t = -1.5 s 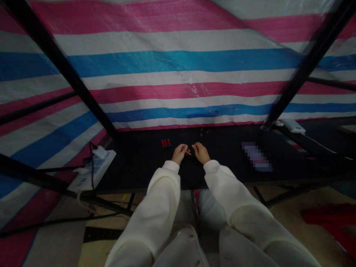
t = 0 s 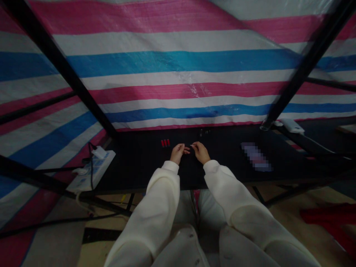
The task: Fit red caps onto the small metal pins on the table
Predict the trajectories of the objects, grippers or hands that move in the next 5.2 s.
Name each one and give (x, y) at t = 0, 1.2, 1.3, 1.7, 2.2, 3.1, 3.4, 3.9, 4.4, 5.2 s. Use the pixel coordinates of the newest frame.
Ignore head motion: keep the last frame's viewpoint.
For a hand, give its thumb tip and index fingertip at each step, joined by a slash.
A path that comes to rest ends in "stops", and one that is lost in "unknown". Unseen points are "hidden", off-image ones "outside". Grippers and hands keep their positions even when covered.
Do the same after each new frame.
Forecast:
small dark cap with metal tip: (187, 147) (188, 146) (188, 146) (188, 147) (201, 136) stops
left hand: (185, 145)/(186, 145) (187, 148)/(188, 147) (188, 147)/(188, 146) (187, 147)/(189, 145) (188, 146)/(190, 147) (189, 147)/(191, 147) (189, 147)/(191, 147) (180, 145)/(177, 139) (175, 145)/(166, 137) (179, 145)/(178, 138)
right hand: (194, 146)/(192, 146) (192, 149)/(191, 147) (192, 149)/(190, 147) (189, 151)/(189, 150) (200, 138)/(200, 137) (199, 139)/(200, 137) (202, 139)/(202, 137) (202, 141)/(204, 139) (191, 147)/(190, 148) (191, 148)/(190, 150)

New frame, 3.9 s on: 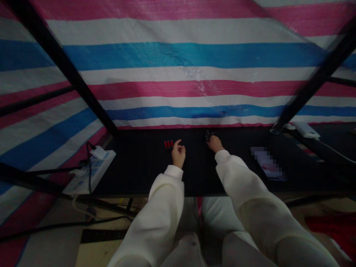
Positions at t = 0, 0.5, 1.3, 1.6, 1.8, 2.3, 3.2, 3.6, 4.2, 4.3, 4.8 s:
small red cap: (172, 144) (173, 143) (176, 141) (181, 140) (186, 139) (197, 137) (196, 149) (195, 151) (196, 151) (204, 147) (206, 139)
left hand: (184, 147)/(181, 140) (180, 147)/(170, 138) (183, 147)/(183, 139) (182, 140)/(183, 137) (183, 138)/(184, 140) (194, 136)/(194, 135) (191, 146)/(193, 150) (192, 148)/(193, 150) (191, 147)/(193, 149) (192, 147)/(193, 149) (194, 149)/(195, 150)
right hand: (208, 143)/(210, 141) (196, 150)/(195, 151) (196, 151)/(195, 153) (197, 150)/(195, 152) (196, 149)/(195, 152) (203, 146)/(201, 147) (202, 147)/(202, 153) (200, 148)/(198, 149) (196, 153)/(197, 153) (201, 149)/(202, 150) (205, 143)/(206, 143)

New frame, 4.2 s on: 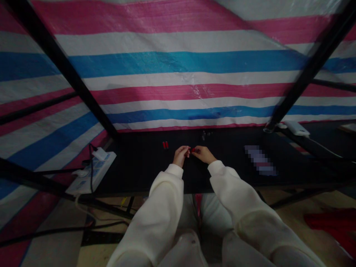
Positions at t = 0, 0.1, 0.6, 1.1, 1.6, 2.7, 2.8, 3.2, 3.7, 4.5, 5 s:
small red cap: (193, 150) (201, 146) (203, 139) stops
small red cap: (167, 145) (167, 145) (167, 145) (167, 145) (167, 145) (167, 145) (167, 145) (167, 142) (189, 146) (190, 149) (189, 149)
left hand: (188, 147)/(190, 148) (189, 147)/(190, 148) (191, 148)/(192, 149) (191, 149)/(192, 150) (191, 149)/(192, 150) (182, 148)/(178, 140) (179, 148)/(172, 139) (173, 147)/(169, 141) (187, 147)/(188, 144) (189, 149)/(190, 147) (189, 149)/(188, 148)
right hand: (193, 152)/(194, 152) (198, 149)/(199, 149) (201, 143)/(203, 143) (201, 143)/(203, 142) (204, 143)/(205, 142) (202, 146)/(200, 144) (202, 146)/(200, 145) (202, 146)/(200, 145) (197, 148)/(198, 148) (196, 151)/(195, 145) (202, 149)/(201, 147)

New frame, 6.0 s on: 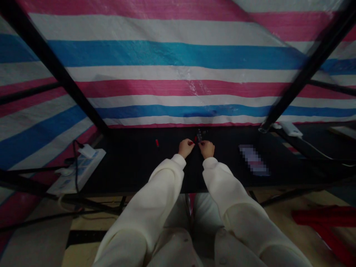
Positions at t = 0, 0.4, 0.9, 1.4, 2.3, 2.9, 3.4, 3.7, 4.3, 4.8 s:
small red cap: (157, 143) (157, 143) (157, 143) (157, 143) (180, 147) (180, 147) (177, 146) (189, 147) (193, 146) (193, 144)
thin metal pin: (199, 143) hidden hidden hidden (186, 145) (185, 147) (186, 148) (201, 146) hidden hidden
left hand: (194, 145)/(193, 143) (196, 144)/(195, 144) (186, 144)/(181, 134) (165, 145)/(150, 142) (182, 147)/(183, 145) (181, 146)/(181, 145) (179, 145)/(179, 145) (195, 149)/(193, 148) (197, 148)/(193, 146) (194, 147)/(195, 144)
right hand: (200, 144)/(201, 143) (200, 143)/(201, 143) (200, 143)/(203, 141) (206, 138)/(205, 139) (189, 147)/(188, 147) (187, 150)/(186, 147) (191, 151)/(191, 149) (202, 147)/(203, 147) stops

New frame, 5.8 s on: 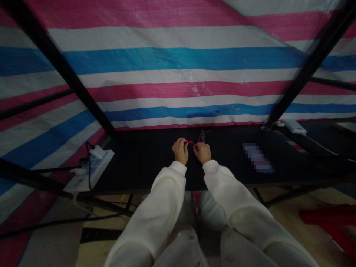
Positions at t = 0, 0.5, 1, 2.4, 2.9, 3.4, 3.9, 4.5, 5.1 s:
small red cap: (189, 142) (194, 143) (196, 145) (175, 140) (166, 143) stops
left hand: (187, 144)/(187, 141) (193, 147)/(195, 140) (194, 149)/(198, 140) (178, 141)/(177, 142) (168, 147)/(167, 148) (169, 147)/(166, 147) (189, 147)/(188, 147) (198, 143)/(199, 142) (193, 141)/(192, 140)
right hand: (195, 147)/(195, 148) (195, 147)/(197, 147) (196, 146)/(197, 147) (194, 147)/(193, 146) (198, 145)/(197, 144) (206, 146)/(207, 143) (204, 143)/(206, 142) (204, 143)/(205, 142) (200, 143)/(200, 143)

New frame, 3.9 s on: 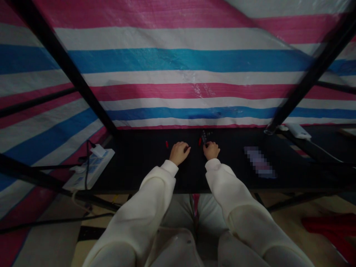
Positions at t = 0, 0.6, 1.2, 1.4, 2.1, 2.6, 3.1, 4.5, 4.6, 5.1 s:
small red cap: (200, 142) (198, 141) (196, 140) (196, 140) (197, 141) (198, 142) (170, 141) (170, 142) (170, 142) hidden
left hand: (190, 148)/(189, 148) (199, 145)/(200, 143) (194, 143)/(193, 142) (194, 142)/(193, 141) (194, 140)/(193, 140) (197, 142)/(197, 141) (172, 141)/(171, 140) (172, 143)/(171, 142) (172, 143)/(171, 142) (181, 137)/(181, 135)
right hand: (206, 145)/(207, 144) (205, 145)/(206, 144) (201, 144)/(201, 145) (201, 144)/(201, 145) (200, 145)/(200, 146) (198, 145)/(199, 145) (198, 145)/(198, 145) (199, 145)/(199, 145) (199, 145)/(199, 145) (202, 143)/(203, 143)

